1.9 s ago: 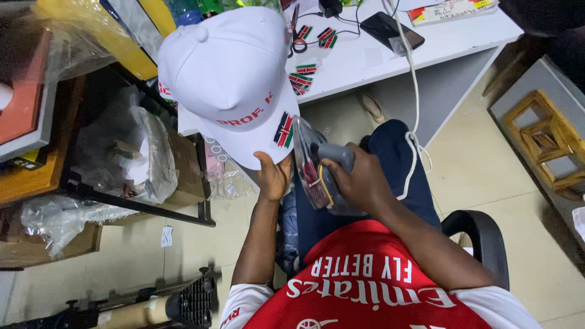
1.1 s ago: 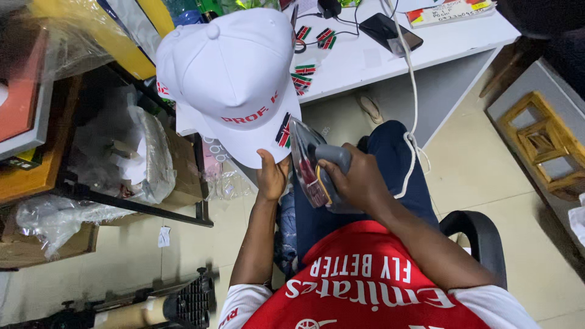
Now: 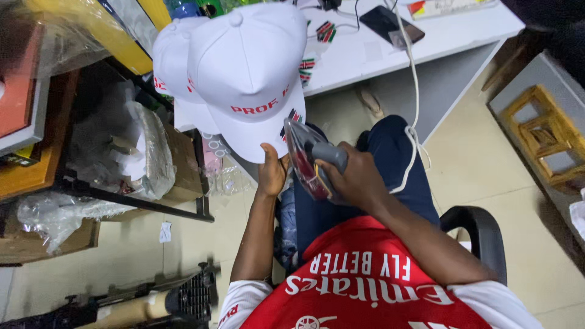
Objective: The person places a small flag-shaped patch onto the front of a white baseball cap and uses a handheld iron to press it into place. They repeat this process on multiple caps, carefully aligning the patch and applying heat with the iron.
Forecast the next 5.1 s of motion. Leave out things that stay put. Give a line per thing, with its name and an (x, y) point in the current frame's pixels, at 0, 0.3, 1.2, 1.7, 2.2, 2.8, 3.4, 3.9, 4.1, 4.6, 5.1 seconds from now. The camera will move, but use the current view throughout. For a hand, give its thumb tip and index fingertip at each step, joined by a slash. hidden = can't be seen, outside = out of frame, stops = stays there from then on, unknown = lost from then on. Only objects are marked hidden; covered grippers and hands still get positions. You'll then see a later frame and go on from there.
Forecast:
white cap with red lettering and flag patch: (249, 80) (249, 82) (252, 79) (252, 79) (260, 81) (259, 81) (252, 83) (259, 81) (257, 83) (267, 83) (271, 85)
grey electric iron: (317, 164) (313, 170) (309, 170) (309, 163) (312, 167) (314, 165) (317, 162) (320, 159) (320, 158) (324, 157) (366, 147)
left hand: (262, 143)/(280, 127) (261, 143)/(279, 128) (254, 135)/(285, 131) (258, 137)/(286, 134) (263, 137)/(275, 131) (261, 140)/(290, 136) (258, 143)/(277, 126) (257, 142)/(274, 126) (257, 144)/(274, 128) (257, 140)/(273, 123) (268, 128)/(287, 107)
right hand: (318, 162)/(333, 159) (317, 169)/(330, 167) (313, 175)/(326, 168) (310, 167)/(325, 158) (315, 170)/(329, 161) (317, 170)/(331, 163) (320, 161)/(335, 158) (327, 157)/(339, 155) (324, 157)/(338, 153) (328, 155)/(340, 155) (366, 139)/(383, 144)

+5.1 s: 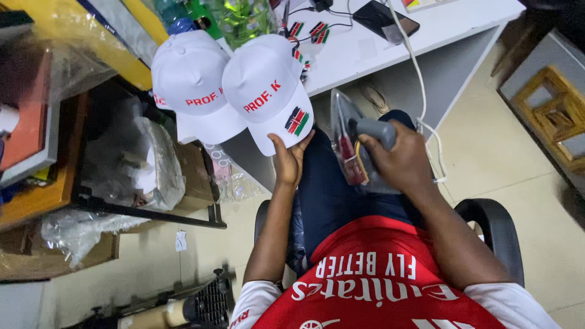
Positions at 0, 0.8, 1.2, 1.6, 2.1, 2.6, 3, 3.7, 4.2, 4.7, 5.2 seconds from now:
white cap with red lettering and flag patch: (265, 91) (292, 98) (305, 96) (314, 88) (319, 88) (321, 90) (330, 95) (322, 84) (321, 83) (322, 84) (328, 85)
grey electric iron: (364, 146) (405, 127) (401, 105) (391, 81) (394, 72) (382, 67) (373, 63) (381, 33) (389, 67) (392, 82) (389, 83)
left hand: (265, 134)/(284, 111) (306, 125)/(330, 114) (337, 108)/(343, 107) (348, 96)/(350, 99) (347, 98)/(337, 93) (352, 98)/(342, 93) (361, 105)/(352, 101) (342, 96)/(334, 93) (343, 97)/(335, 94) (343, 96)/(337, 93) (349, 99)/(346, 97)
right hand: (363, 138)/(382, 142) (407, 114)/(423, 124) (397, 89)/(415, 91) (372, 65)/(386, 60) (374, 60)/(396, 57) (361, 59)/(382, 55) (356, 56)/(375, 52) (368, 18)/(380, 5) (376, 58)/(393, 47) (381, 77)/(391, 63) (378, 76)/(390, 64)

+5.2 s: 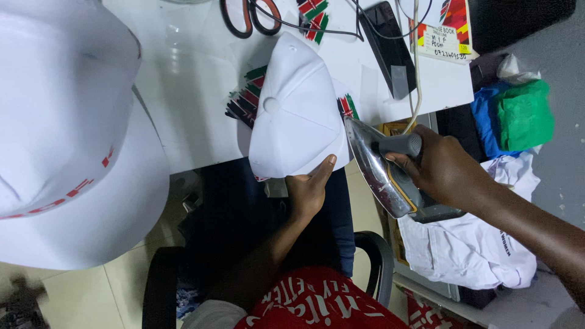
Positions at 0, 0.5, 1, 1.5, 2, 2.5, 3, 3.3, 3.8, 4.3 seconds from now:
grey electric iron: (396, 172) (391, 161) (390, 154) (417, 165) (405, 181) (400, 177) (394, 164) (392, 157) (420, 150) (404, 171)
right hand: (390, 159)/(399, 137) (381, 146)/(403, 139) (378, 126)/(402, 127) (412, 141)/(432, 145) (400, 165)/(408, 152) (393, 153)/(411, 155) (389, 139)/(406, 143) (382, 128)/(406, 136) (418, 123)/(434, 134) (395, 153)/(410, 149)

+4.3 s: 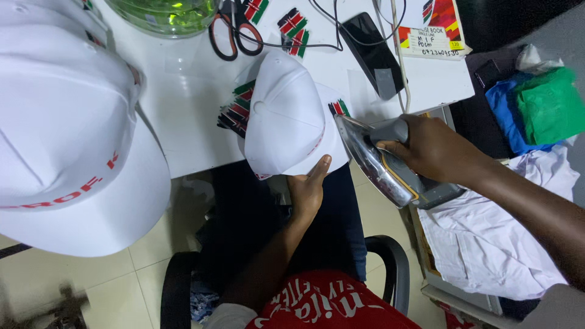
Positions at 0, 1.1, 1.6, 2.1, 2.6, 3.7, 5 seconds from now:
grey electric iron: (391, 163) (392, 147) (398, 171) (396, 172) (399, 180) (389, 150) (394, 156)
right hand: (379, 146)/(396, 142) (379, 124)/(402, 136) (381, 145)/(403, 151) (381, 150)/(400, 157) (394, 164)/(411, 165) (377, 125)/(402, 131) (387, 131)/(404, 137)

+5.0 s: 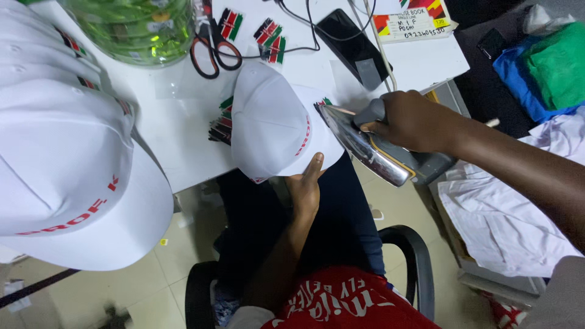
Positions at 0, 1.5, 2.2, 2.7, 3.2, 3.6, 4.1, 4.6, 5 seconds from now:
grey electric iron: (382, 144) (391, 140) (420, 134) (387, 133) (389, 135) (389, 135) (393, 142) (401, 143) (402, 153)
left hand: (320, 158)/(305, 144) (326, 150)/(309, 143) (321, 153)/(296, 139) (322, 150)/(297, 133) (321, 149)/(299, 136) (322, 148)/(303, 136) (326, 149)/(307, 138) (331, 145)/(315, 134) (324, 151)/(308, 139)
right hand: (370, 121)/(390, 124) (361, 112)/(372, 115) (386, 110)/(405, 107) (355, 112)/(371, 112) (358, 114)/(374, 118) (357, 118)/(375, 117) (362, 126)/(382, 125) (372, 122)/(391, 124) (371, 134)/(389, 136)

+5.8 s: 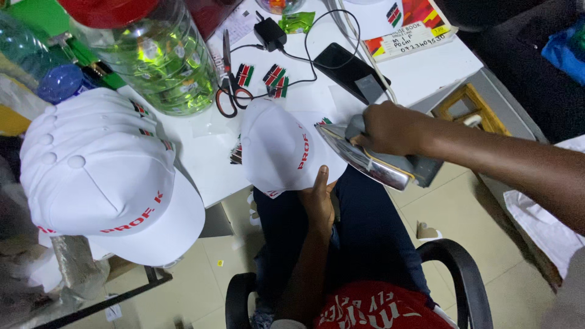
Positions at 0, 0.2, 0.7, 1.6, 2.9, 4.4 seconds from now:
white cap with red lettering and flag patch: (289, 148) (289, 146) (289, 147) (282, 149) (270, 207) (368, 221)
grey electric iron: (379, 151) (371, 144) (377, 145) (384, 134) (351, 114) (351, 114)
left hand: (325, 163)/(311, 156) (325, 166)/(311, 158) (326, 160)/(312, 151) (321, 179)/(296, 166) (293, 267)/(260, 220) (351, 288)/(338, 256)
right hand: (352, 134)/(375, 137) (351, 129)/(372, 133) (352, 129)/(373, 134) (364, 125)/(388, 122) (358, 225)/(355, 190) (373, 300)/(376, 281)

